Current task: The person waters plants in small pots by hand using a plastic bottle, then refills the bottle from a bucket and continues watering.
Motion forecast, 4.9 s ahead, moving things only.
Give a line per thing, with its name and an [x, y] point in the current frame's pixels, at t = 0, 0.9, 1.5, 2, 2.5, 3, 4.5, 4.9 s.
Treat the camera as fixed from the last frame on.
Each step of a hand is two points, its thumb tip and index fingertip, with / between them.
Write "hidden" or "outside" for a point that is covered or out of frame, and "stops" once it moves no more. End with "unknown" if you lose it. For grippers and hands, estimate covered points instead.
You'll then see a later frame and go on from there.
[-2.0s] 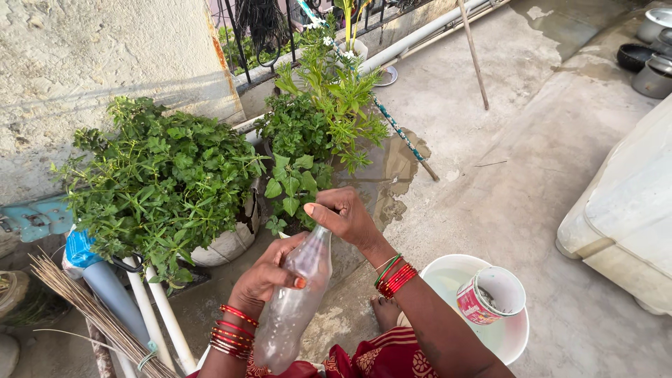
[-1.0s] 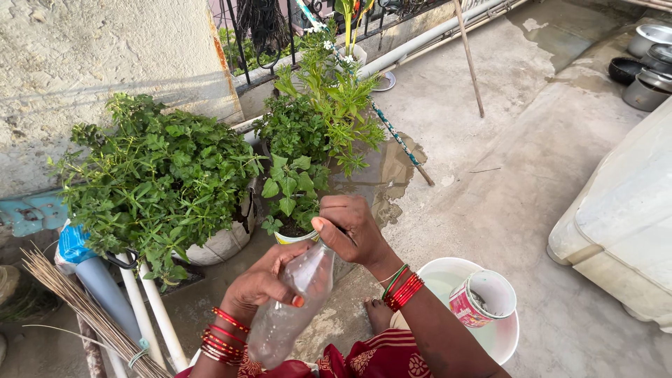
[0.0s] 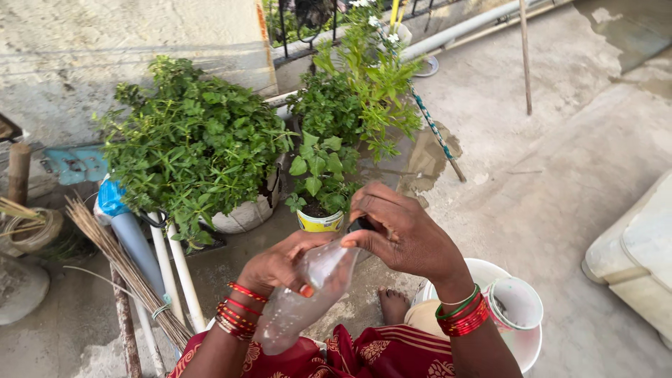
clear plastic bottle: [303, 296] [366, 298] [351, 298] [356, 249] [347, 231] [344, 235] [339, 229] [345, 230]
black bottle cap: [363, 224] [426, 285] [466, 282] [573, 326] hidden hidden hidden hidden
small pink and white plastic tub: [511, 305] [511, 305] [511, 305] [511, 305] [500, 290] [482, 311] [495, 300] [467, 172]
left hand: [306, 295]/[349, 253] [351, 325]/[386, 294] [351, 319]/[370, 285] [356, 280]/[364, 230] [366, 252]/[353, 202] [365, 238]/[342, 194] [355, 233]/[347, 197] [364, 233]/[350, 195]
right hand: [345, 243]/[356, 218] [423, 312]/[416, 267] [448, 294]/[455, 280] [552, 300]/[562, 313] [511, 305]/[542, 320] [497, 314]/[509, 292] [512, 304]/[527, 289] [493, 172]/[509, 147]

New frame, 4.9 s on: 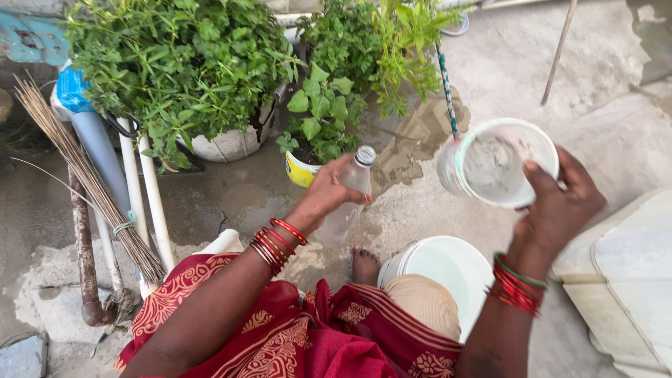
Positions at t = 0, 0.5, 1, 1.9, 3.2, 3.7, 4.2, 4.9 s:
clear plastic bottle: [346, 194] [362, 201] [363, 199] [364, 203] [367, 201] [369, 202] [369, 206] [367, 209]
small pink and white plastic tub: [498, 164] [412, 154] [414, 156] [406, 167] [394, 174] [393, 173] [394, 173] [398, 170]
left hand: [366, 203]/[359, 158] [372, 217]/[366, 182] [374, 216]/[368, 182] [374, 219]/[377, 193] [373, 221]/[377, 193] stops
right hand: [525, 171]/[551, 148] [435, 153]/[450, 136] [437, 152]/[451, 135] [440, 148]/[453, 136] [440, 150]/[450, 139] [442, 148]/[452, 138] [444, 146]/[453, 137] [453, 143]/[462, 135]

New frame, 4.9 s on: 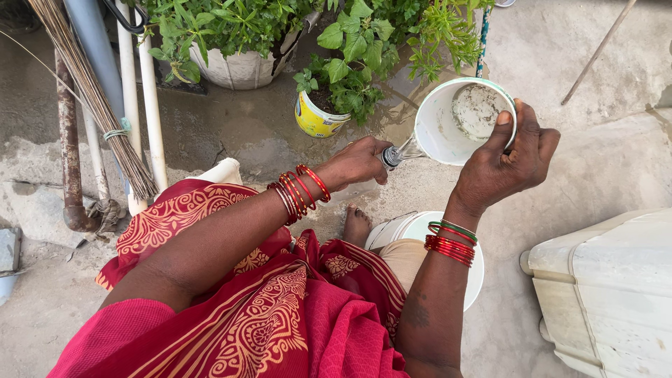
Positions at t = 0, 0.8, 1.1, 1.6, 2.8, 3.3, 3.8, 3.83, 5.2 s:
clear plastic bottle: [380, 164] [378, 168] [374, 172] [375, 171] [375, 176] [372, 179] stops
small pink and white plastic tub: [466, 121] [467, 119] [467, 117] [468, 117] [481, 110] [484, 110] [486, 110] [486, 110] [510, 102]
left hand: [383, 182]/[393, 151] [387, 183]/[390, 166] [391, 182]/[392, 159] [394, 182]/[393, 170] [389, 183]/[396, 175] stops
right hand: [508, 110]/[520, 103] [511, 110]/[521, 102] [510, 111]/[522, 101] [512, 115]/[521, 104] [514, 115]/[529, 100] [514, 114]/[526, 101] [515, 118]/[528, 101] [516, 119]/[528, 101] [535, 120]/[553, 104]

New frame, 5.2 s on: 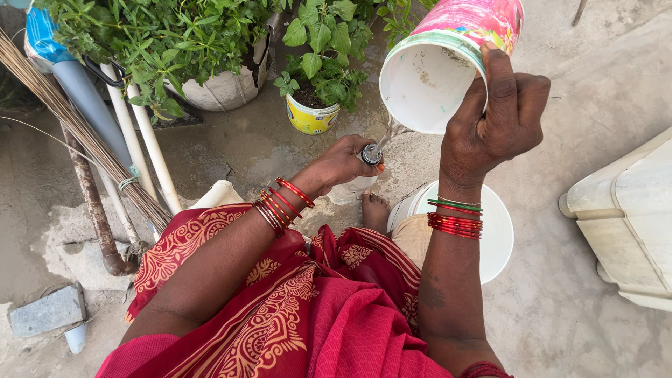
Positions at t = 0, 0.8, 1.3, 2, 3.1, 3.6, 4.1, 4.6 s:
clear plastic bottle: [359, 172] [359, 172] [359, 173] [359, 173] [359, 172] [357, 172] [330, 146] [315, 137]
small pink and white plastic tub: [452, 59] [455, 57] [458, 58] [462, 55] [464, 54] [460, 49] [502, 224] [471, 244]
left hand: [376, 174]/[380, 165] [376, 175]/[381, 165] [378, 175]/[380, 165] [378, 175]/[380, 165] [379, 172]/[381, 159] [376, 168]/[379, 159] [357, 130]/[358, 121] [347, 105]/[342, 105]
right hand: [485, 69]/[491, 49] [489, 68]/[491, 50] [490, 68]/[496, 51] [492, 66]/[500, 51] [482, 72]/[489, 62] [503, 72]/[514, 56] [529, 215]/[545, 209] [460, 290]/[469, 278]

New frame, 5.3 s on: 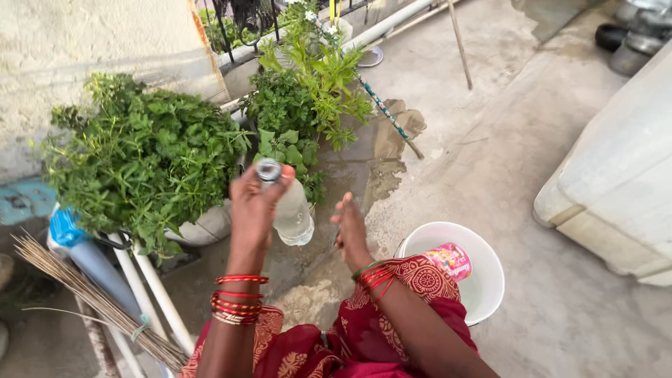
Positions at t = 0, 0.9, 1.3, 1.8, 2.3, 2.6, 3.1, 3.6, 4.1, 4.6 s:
clear plastic bottle: [287, 205] [290, 223] [289, 221] [306, 228] [305, 223] [311, 222] [315, 224] [305, 222] [304, 220] [308, 226]
black bottle cap: hidden [319, 270] [319, 224] [319, 146] [293, 173] [305, 169] [308, 174] [302, 176] [300, 177] [306, 181]
left hand: [288, 175]/[287, 170] [329, 234]/[256, 186] [321, 226]/[263, 186] [334, 227]/[292, 200] [328, 225]/[298, 201] [333, 227]/[303, 201] [339, 232]/[308, 202] [332, 226]/[297, 201] [331, 228]/[292, 203] [336, 233]/[298, 208]
right hand: [348, 196]/[337, 205] [323, 224]/[307, 238] [324, 221]/[317, 233] [318, 152]/[318, 125] [301, 174]/[290, 161] [307, 175]/[307, 140] [311, 187]/[302, 165] [294, 191]/[297, 166] [306, 182]/[300, 166] [299, 194]/[304, 167]

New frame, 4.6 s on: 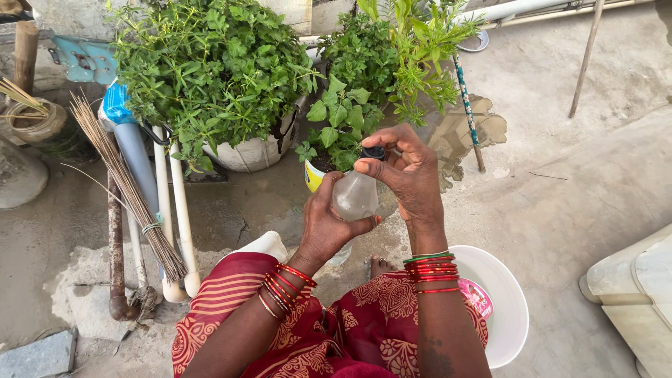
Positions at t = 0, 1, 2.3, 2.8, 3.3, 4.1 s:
black bottle cap: [372, 154] [374, 161] [377, 162] [377, 171] [377, 173] [381, 175]
left hand: [379, 221]/[348, 179] [378, 228]/[350, 183] [371, 232]/[347, 183] [371, 233]/[345, 185] [372, 236]/[350, 189] [372, 240]/[352, 192]
right hand: [359, 166]/[375, 137] [364, 167]/[379, 155] [372, 175]/[380, 140] [383, 183]/[375, 155] [376, 192]/[384, 148] [365, 185]/[381, 141]

